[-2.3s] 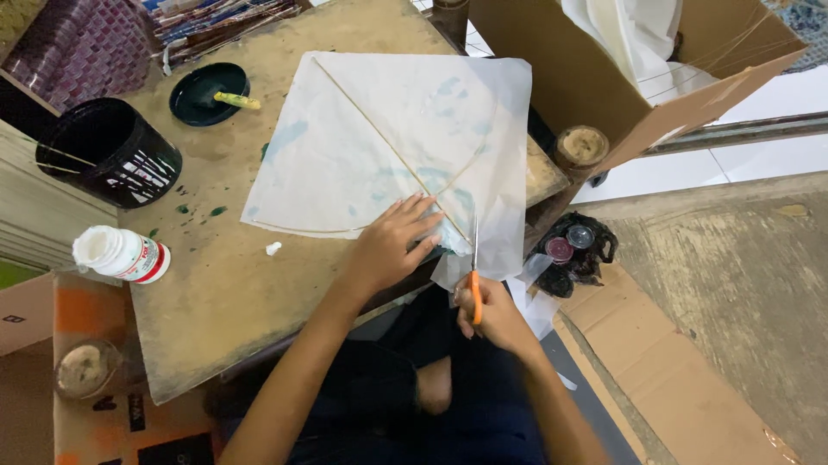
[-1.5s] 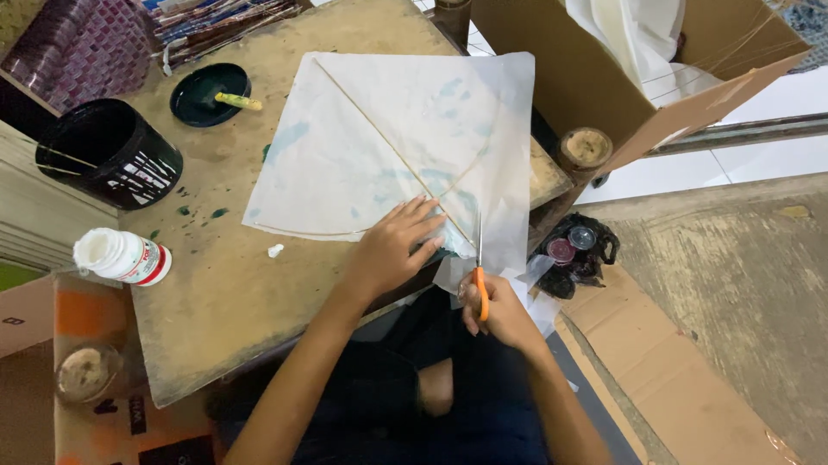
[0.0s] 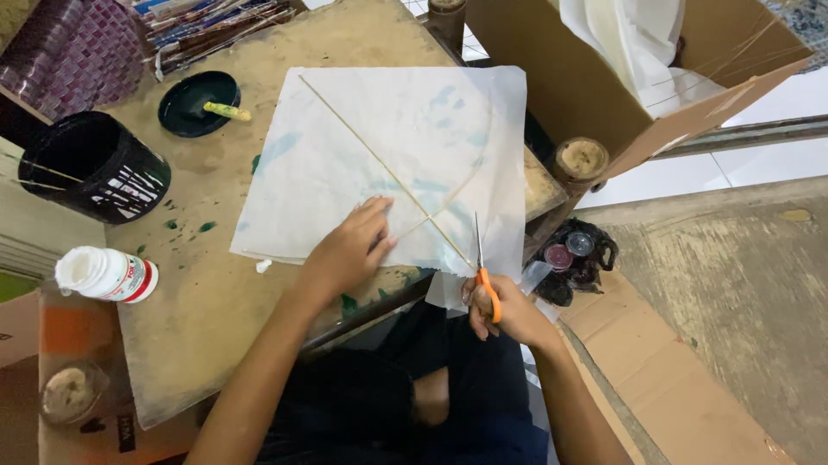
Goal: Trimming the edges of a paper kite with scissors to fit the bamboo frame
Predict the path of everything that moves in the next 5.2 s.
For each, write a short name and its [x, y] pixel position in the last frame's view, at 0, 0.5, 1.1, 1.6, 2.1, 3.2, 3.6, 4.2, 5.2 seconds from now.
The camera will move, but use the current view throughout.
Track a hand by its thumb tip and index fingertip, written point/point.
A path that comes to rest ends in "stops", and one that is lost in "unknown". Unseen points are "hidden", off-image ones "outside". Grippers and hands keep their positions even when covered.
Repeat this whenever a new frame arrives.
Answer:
white paper kite with bamboo frame: [391, 172] [363, 197] [357, 202] [357, 201] [357, 200] [356, 201] [356, 202] [357, 203] [354, 221]
left hand: [395, 243]/[377, 244] [395, 266]/[380, 268] [421, 242]/[432, 216] [415, 241]/[428, 220] [417, 244]/[429, 222] [420, 249]/[432, 227] [419, 249]/[432, 228] [420, 250]/[434, 228] [419, 270]/[435, 248]
right hand: [474, 285]/[468, 299] [478, 287]/[478, 305] [469, 293]/[472, 309] [470, 298]/[477, 310] [467, 291]/[476, 306] [464, 288]/[476, 303] [464, 294]/[474, 303] [463, 289]/[475, 301] [469, 303]/[485, 325]

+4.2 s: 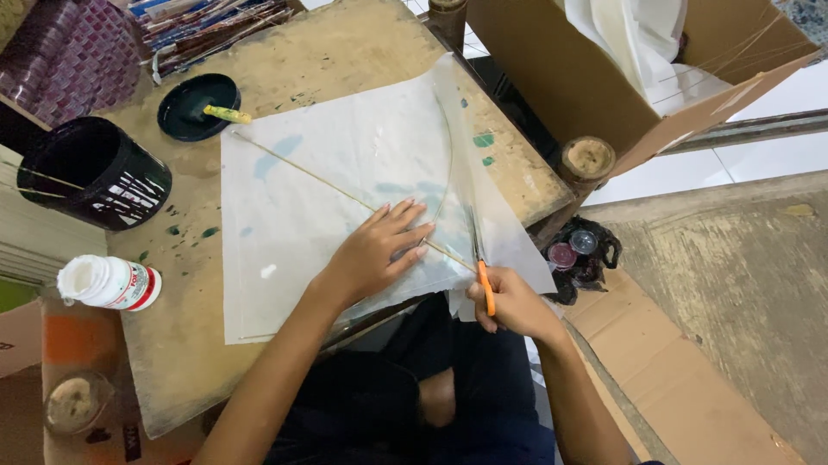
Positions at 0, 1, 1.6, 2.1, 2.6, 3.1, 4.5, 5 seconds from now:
white paper kite with bamboo frame: [360, 203] [357, 222] [356, 233] [355, 241] [355, 247] [357, 246] [352, 262] [351, 260]
orange-handled scissors: [481, 265] [486, 279] [483, 282] [484, 279] [484, 278] [482, 272] [484, 285] [482, 283]
left hand: [424, 251]/[437, 228] [423, 271]/[439, 248] [422, 288]/[437, 264] [423, 297]/[438, 274] [419, 304]/[438, 279] [421, 302]/[435, 274] [445, 250]/[448, 199] [443, 248]/[445, 198]
right hand: [467, 289]/[479, 302] [473, 303]/[489, 325] [474, 310]/[487, 327] [473, 302]/[485, 323] [471, 302]/[485, 325] [470, 294]/[485, 317] [494, 296]/[487, 322] [487, 297]/[487, 319]

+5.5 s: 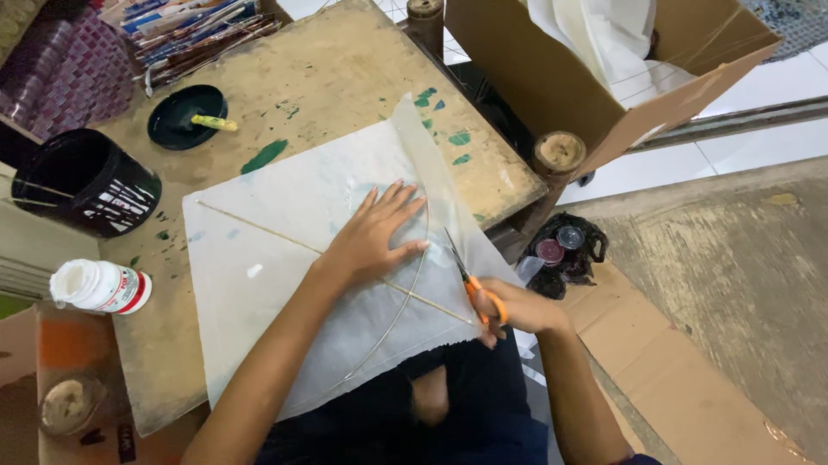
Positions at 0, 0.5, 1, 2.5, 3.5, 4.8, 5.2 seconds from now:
left hand: [427, 248]/[426, 199] [426, 244]/[425, 200] [410, 232]/[411, 205] [410, 246]/[410, 214] stops
right hand: [475, 294]/[479, 315] [469, 283]/[468, 306] [464, 294]/[470, 309] [465, 289]/[473, 309] [465, 293]/[480, 313] [454, 285]/[468, 302] [450, 296]/[470, 309]

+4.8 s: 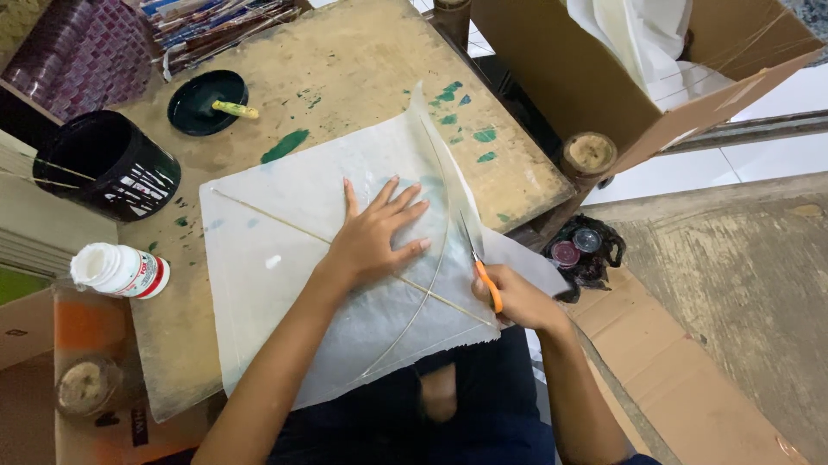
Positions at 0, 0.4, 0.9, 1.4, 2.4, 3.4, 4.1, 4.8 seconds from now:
white paper kite with bamboo frame: [356, 257] [356, 258] [353, 286] [353, 287] [353, 285] [353, 288] stops
orange-handled scissors: [479, 264] [478, 267] [482, 288] [480, 285] [483, 286] [478, 278] stops
left hand: [428, 244]/[428, 208] [428, 247]/[428, 212] [424, 271]/[429, 231] [438, 231]/[445, 195] [430, 225]/[431, 191] [420, 254]/[410, 207] [420, 257]/[412, 209] [422, 265]/[414, 214]
right hand: [470, 283]/[483, 300] [466, 294]/[485, 308] [476, 313]/[490, 324] [474, 309]/[488, 323] [482, 306]/[489, 325] [474, 300]/[487, 319] [467, 294]/[483, 315] [466, 294]/[483, 315]

